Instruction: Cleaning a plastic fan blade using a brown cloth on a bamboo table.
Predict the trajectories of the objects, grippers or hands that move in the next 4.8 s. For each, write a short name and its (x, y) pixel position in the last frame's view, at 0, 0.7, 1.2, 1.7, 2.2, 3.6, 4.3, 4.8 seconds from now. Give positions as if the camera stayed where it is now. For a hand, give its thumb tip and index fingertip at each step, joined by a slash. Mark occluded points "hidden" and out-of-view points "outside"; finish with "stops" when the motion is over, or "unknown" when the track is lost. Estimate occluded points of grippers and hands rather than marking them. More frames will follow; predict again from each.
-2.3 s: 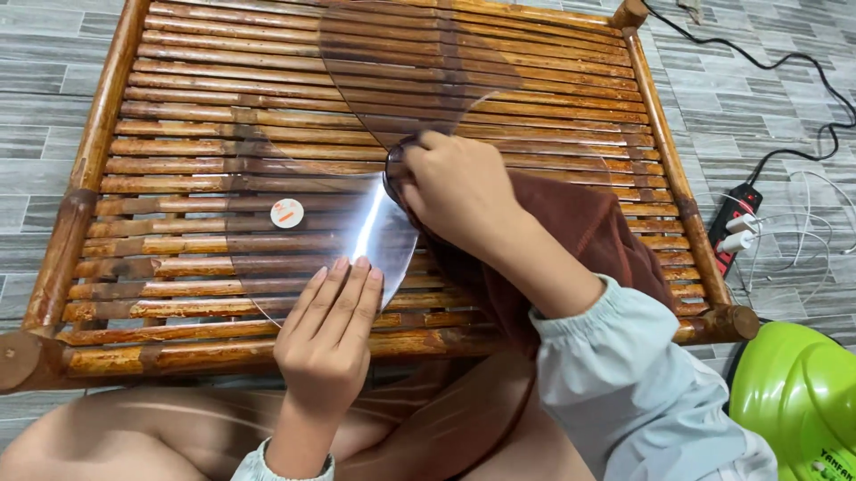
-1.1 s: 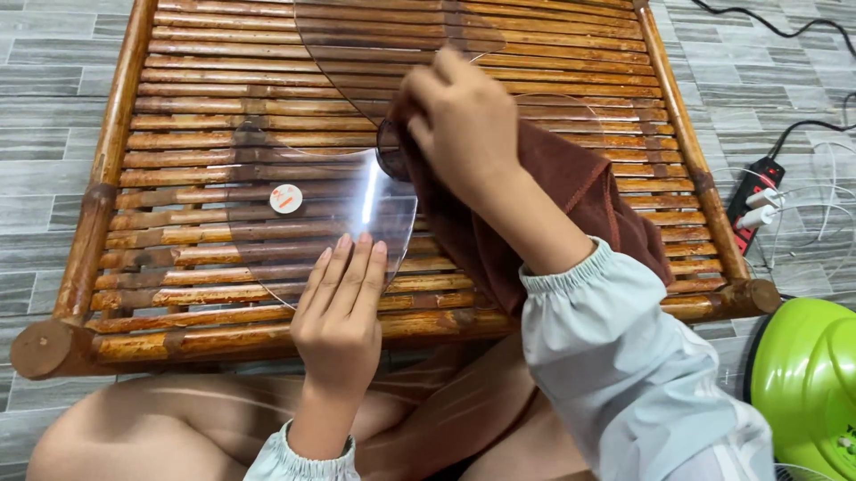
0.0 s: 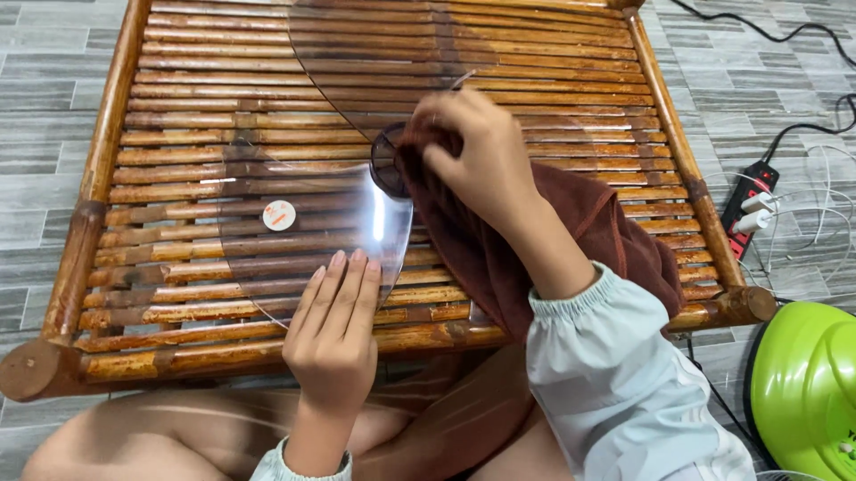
transparent plastic fan blade: (401, 160) (404, 158) (414, 166) (418, 168) (413, 169) (413, 167) (396, 172) (412, 164)
brown cloth: (562, 234) (566, 226) (576, 236) (559, 227) (563, 227) (577, 248) (557, 216) (567, 245)
right hand: (433, 146)/(419, 119) (434, 149)/(432, 142) (419, 190)/(411, 177) (419, 133)/(415, 124) (392, 166)/(390, 150) (408, 183)/(433, 179) (374, 127)/(375, 123) (416, 179)/(421, 165)

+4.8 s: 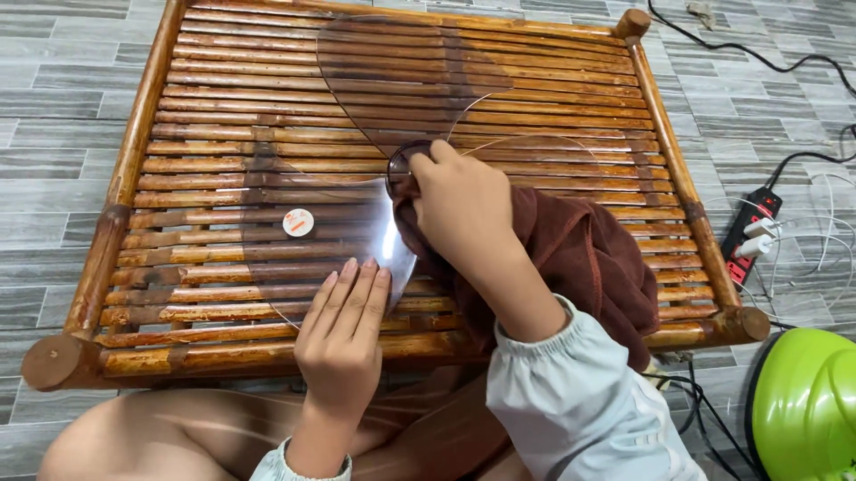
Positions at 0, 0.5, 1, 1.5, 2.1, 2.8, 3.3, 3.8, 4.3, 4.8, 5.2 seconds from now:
transparent plastic fan blade: (417, 174) (437, 182) (437, 136) (421, 152) (439, 176) (436, 168) (443, 152) (424, 137) (423, 136) (418, 139) (417, 141)
brown cloth: (562, 254) (692, 347) (652, 271) (674, 262) (703, 169) (502, 218) (528, 216) (680, 141) (563, 224) (579, 223) (533, 230)
left hand: (376, 300)/(384, 268) (357, 268)/(374, 252) (310, 271)/(314, 241) (316, 261)/(329, 244) (376, 290)/(330, 280) (286, 115)/(305, 108) (292, 141)/(285, 109) (270, 142)/(252, 105) (267, 143)/(250, 110) (268, 144)/(269, 132) (268, 145)/(266, 137)
right hand: (421, 188)/(426, 176) (855, 343)/(811, 312) (795, 226)/(779, 201) (836, 218)/(818, 189) outside (542, 151)/(556, 118) (433, 230)/(431, 216) (831, 70)/(827, 62) (388, 188)/(382, 159) (430, 186)/(423, 154) (355, 300)/(359, 285)

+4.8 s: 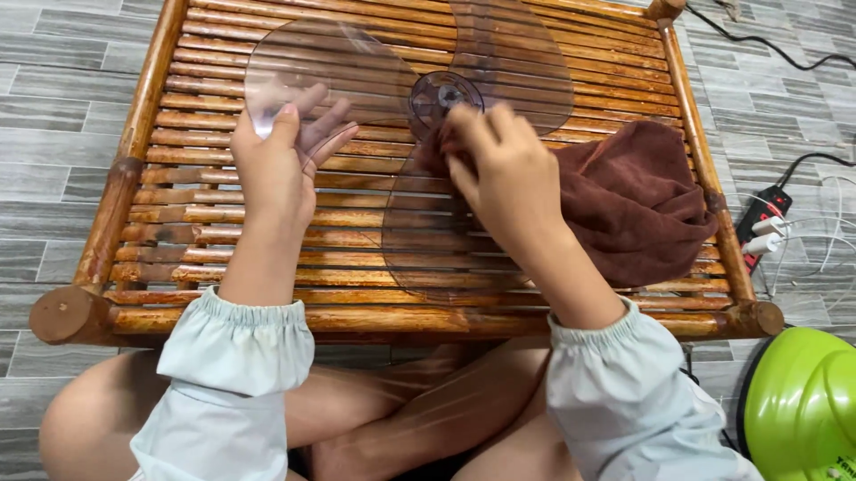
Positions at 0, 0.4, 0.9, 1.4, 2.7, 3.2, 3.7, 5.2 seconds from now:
brown cloth: (615, 203) (566, 209) (572, 207) (594, 216) (664, 183) (693, 206) (677, 177) (673, 245)
left hand: (288, 104)/(288, 91) (287, 105)/(285, 96) (284, 114)/(275, 97) (286, 114)/(278, 95) (281, 111)/(266, 93) (285, 106)/(268, 88) (291, 102)/(276, 83) (279, 113)/(270, 102)
right hand: (456, 157)/(453, 122) (374, 272)/(380, 257) (384, 272)/(382, 255) (425, 265)/(420, 245) (460, 124)/(468, 105) (558, 223)/(560, 201) (483, 131)/(484, 119) (609, 157)/(612, 155)

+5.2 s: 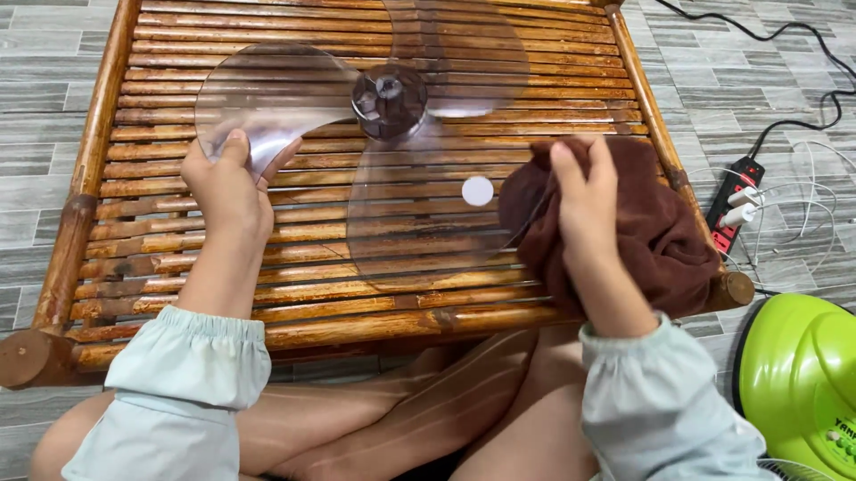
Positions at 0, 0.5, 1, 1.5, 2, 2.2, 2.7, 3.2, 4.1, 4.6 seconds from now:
transparent plastic fan blade: (389, 103) (394, 110) (388, 121) (367, 167) (358, 165) (359, 168) (365, 138) (362, 129) (371, 114) (413, 118)
brown cloth: (618, 227) (611, 255) (626, 238) (627, 225) (630, 235) (633, 222) (629, 235) (633, 226) (591, 252) (571, 237)
left hand: (229, 131)/(219, 121) (230, 134)/(223, 124) (250, 183)/(229, 134) (381, 231)/(370, 121) (375, 222)/(366, 119) (373, 225)/(370, 121) (382, 191)/(376, 107) (382, 183)/(370, 108) (405, 163)/(376, 92) (447, 180)/(418, 94)
right hand: (549, 147)/(552, 145) (518, 209)/(539, 202) (553, 211)/(570, 194) (552, 190)/(560, 169) (547, 216)/(538, 207) (561, 152)/(549, 150) (543, 225)/(538, 210) (577, 189)/(576, 175) (529, 272)/(533, 255) (423, 212)/(426, 188)

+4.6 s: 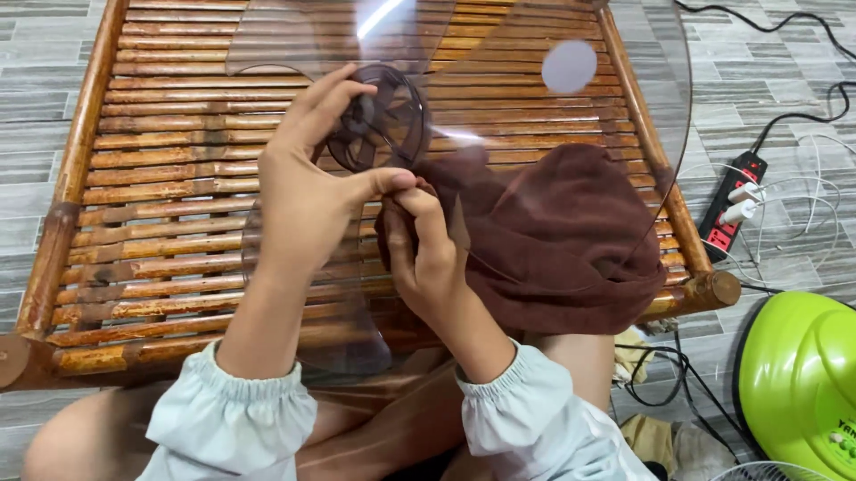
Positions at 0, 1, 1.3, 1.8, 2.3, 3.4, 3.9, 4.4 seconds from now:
transparent plastic fan blade: (377, 120) (392, 137) (341, 115) (337, 126) (310, 136) (322, 169) (357, 217) (397, 216)
brown cloth: (542, 240) (546, 249) (556, 251) (553, 249) (557, 249) (541, 256) (550, 189) (568, 242)
left hand: (415, 183)/(381, 96) (429, 198)/(397, 115) (376, 168)/(340, 89) (374, 184)/(342, 102) (342, 195)/(316, 113) (333, 230)/(335, 149) (348, 276)/(375, 200) (379, 273)/(411, 196)
right hand: (393, 215)/(394, 191) (426, 261)/(425, 239) (500, 308)/(498, 286) (463, 311)/(454, 295) (488, 294)/(475, 282) (541, 214)/(527, 213) (572, 72)/(561, 60) (448, 240)/(456, 213)

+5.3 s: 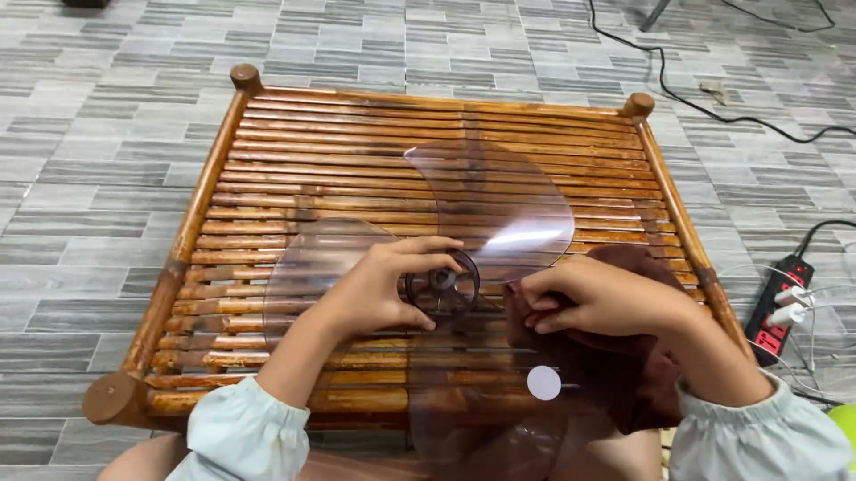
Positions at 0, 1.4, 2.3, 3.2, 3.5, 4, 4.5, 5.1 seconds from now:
transparent plastic fan blade: (440, 283) (440, 277) (404, 234) (388, 219) (386, 217) (399, 208) (397, 202) (396, 210)
brown cloth: (609, 341) (618, 341) (609, 331) (608, 328) (603, 322) (665, 300) (662, 229) (583, 259)
left hand: (439, 335)/(461, 270) (428, 322)/(447, 260) (383, 242)/(410, 217) (397, 242)/(390, 194) (408, 255)/(400, 203) (415, 238)/(418, 199) (408, 234)/(415, 195) (406, 242)/(415, 202)
right hand: (541, 334)/(556, 312) (567, 313)/(594, 289) (573, 293)/(583, 280) (579, 273)/(563, 248) (605, 245)/(588, 242) (743, 227)/(722, 227) (745, 186)/(715, 169) (433, 220)/(445, 167)

